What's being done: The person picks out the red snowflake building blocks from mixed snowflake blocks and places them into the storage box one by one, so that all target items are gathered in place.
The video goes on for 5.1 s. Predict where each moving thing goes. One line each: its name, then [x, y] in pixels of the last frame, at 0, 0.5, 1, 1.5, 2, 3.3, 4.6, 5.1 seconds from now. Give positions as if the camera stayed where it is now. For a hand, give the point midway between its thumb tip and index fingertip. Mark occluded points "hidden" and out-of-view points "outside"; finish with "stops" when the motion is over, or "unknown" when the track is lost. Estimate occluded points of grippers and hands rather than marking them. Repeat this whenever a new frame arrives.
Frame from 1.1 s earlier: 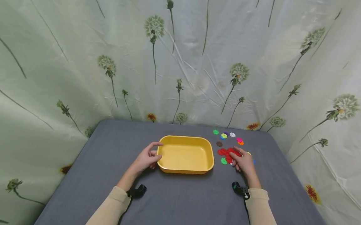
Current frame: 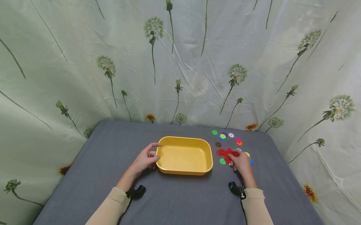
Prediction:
yellow storage box: [184, 156] [187, 157] [191, 158] stops
red snowflake block: [229, 151] [227, 146] [206, 137] [183, 140] [173, 148] [172, 153] stops
right hand: [229, 154] [226, 148] [204, 138] [181, 142] [171, 150] [170, 154] [229, 138] [224, 148]

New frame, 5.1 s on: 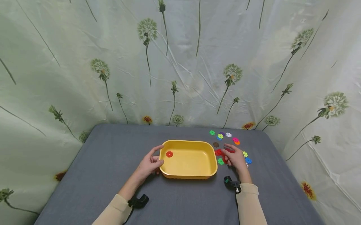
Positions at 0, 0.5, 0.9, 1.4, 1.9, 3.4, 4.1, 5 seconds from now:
red snowflake block: [219, 152] [219, 152] [220, 152] [223, 147] [214, 141] [176, 153] stops
right hand: [222, 148] [219, 152] [220, 152] [224, 147] [213, 139] [176, 154] [177, 158] [176, 153]

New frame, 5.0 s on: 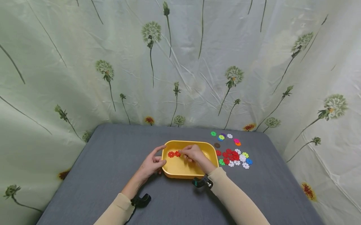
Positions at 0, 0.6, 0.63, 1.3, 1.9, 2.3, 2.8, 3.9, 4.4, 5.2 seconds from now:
red snowflake block: [218, 153] [218, 153] [218, 153] [218, 153] [218, 153] [220, 153] [222, 150] [193, 141] [184, 150] [184, 154]
right hand: [178, 154] [197, 140] [199, 140] [219, 149] [218, 153] [219, 156] [221, 151] [192, 142] [183, 152] [183, 157]

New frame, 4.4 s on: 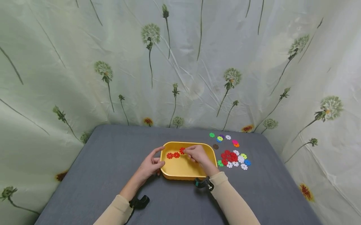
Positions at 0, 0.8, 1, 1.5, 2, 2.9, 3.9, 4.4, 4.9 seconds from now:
red snowflake block: [225, 162] [225, 162] [225, 162] [225, 162] [225, 162] [225, 162] [225, 161] [224, 155] [213, 145]
right hand: [181, 153] [182, 158] [182, 157] [183, 157] [185, 150] [222, 148] [225, 163] [225, 156] [213, 145]

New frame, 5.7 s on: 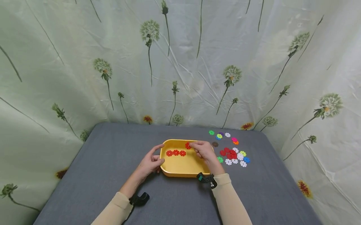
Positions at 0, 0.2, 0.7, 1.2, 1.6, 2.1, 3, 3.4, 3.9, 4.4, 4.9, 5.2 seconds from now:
red snowflake block: [188, 146] [188, 149] [190, 154] stops
red snowflake block: [223, 153] [223, 153] [223, 153] [223, 153] [223, 153] [223, 153] [223, 153] [223, 153] [223, 153] [226, 151] [219, 145] [210, 142]
right hand: [188, 146] [187, 149] [189, 155] [190, 157] [189, 157] [188, 154] [214, 138] [224, 145] [221, 153] [225, 154] [219, 145] [210, 142]

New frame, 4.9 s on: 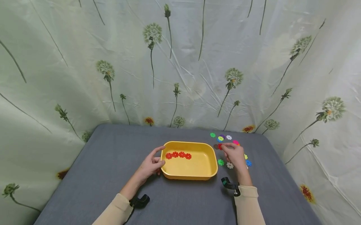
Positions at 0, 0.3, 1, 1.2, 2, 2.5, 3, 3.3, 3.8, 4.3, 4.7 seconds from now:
red snowflake block: [220, 147] [211, 144] [194, 150] [195, 152] [195, 157] stops
right hand: [220, 147] [211, 145] [193, 150] [194, 153] [194, 159] [194, 157] [197, 144] [212, 138] [232, 142] [229, 151] [228, 152]

